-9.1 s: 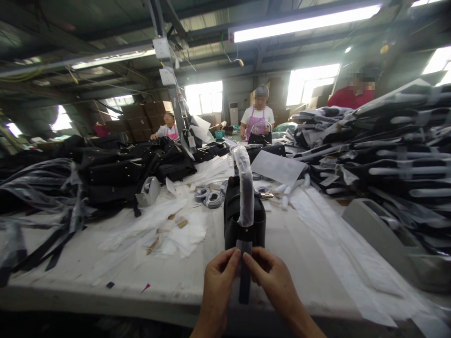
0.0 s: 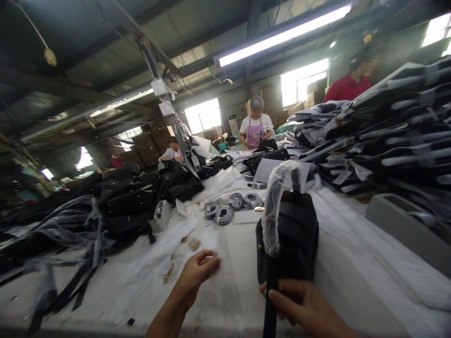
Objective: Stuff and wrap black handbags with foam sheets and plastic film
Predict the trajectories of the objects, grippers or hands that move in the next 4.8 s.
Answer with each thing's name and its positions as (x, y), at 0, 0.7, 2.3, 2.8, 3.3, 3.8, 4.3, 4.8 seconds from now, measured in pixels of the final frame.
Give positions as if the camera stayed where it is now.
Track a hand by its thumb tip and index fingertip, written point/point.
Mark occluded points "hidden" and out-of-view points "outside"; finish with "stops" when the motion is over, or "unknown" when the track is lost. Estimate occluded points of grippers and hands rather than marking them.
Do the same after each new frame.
small clear plastic sleeve: (214, 266) outside hidden hidden hidden hidden hidden hidden
small clear plastic sleeve: hidden hidden hidden hidden (211, 247) (212, 264) outside outside
left hand: (220, 257)/(216, 256) outside/(232, 335) unknown
right hand: (266, 289)/(265, 305) (260, 277)/(256, 271) (271, 281)/(272, 282) (272, 282)/(272, 281) unknown

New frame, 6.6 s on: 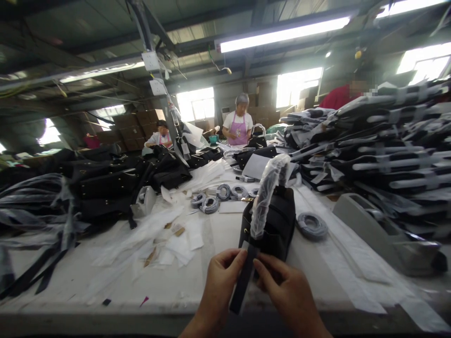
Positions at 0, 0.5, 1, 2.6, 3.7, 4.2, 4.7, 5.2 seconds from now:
small clear plastic sleeve: (242, 280) (241, 279) (239, 280) (241, 271) hidden hidden (247, 269) (244, 272)
piece of clear tape: hidden hidden hidden hidden (427, 243) (337, 244) (250, 246) (250, 257)
left hand: (247, 251)/(251, 252) (240, 262)/(242, 262) (239, 264)/(237, 264) (250, 274)/(242, 269) (256, 219)/(256, 216) unknown
right hand: (253, 263)/(251, 257) (245, 254)/(247, 268) (241, 246)/(244, 263) (246, 252)/(245, 274) (431, 236)/(432, 245) unknown

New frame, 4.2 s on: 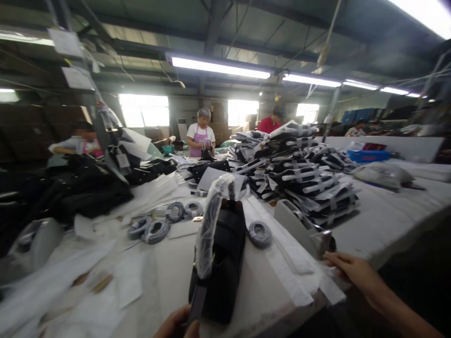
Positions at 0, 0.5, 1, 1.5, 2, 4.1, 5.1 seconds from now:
piece of clear tape: (278, 249) (201, 280) (201, 295) (201, 300) (199, 298) (202, 303) (202, 304)

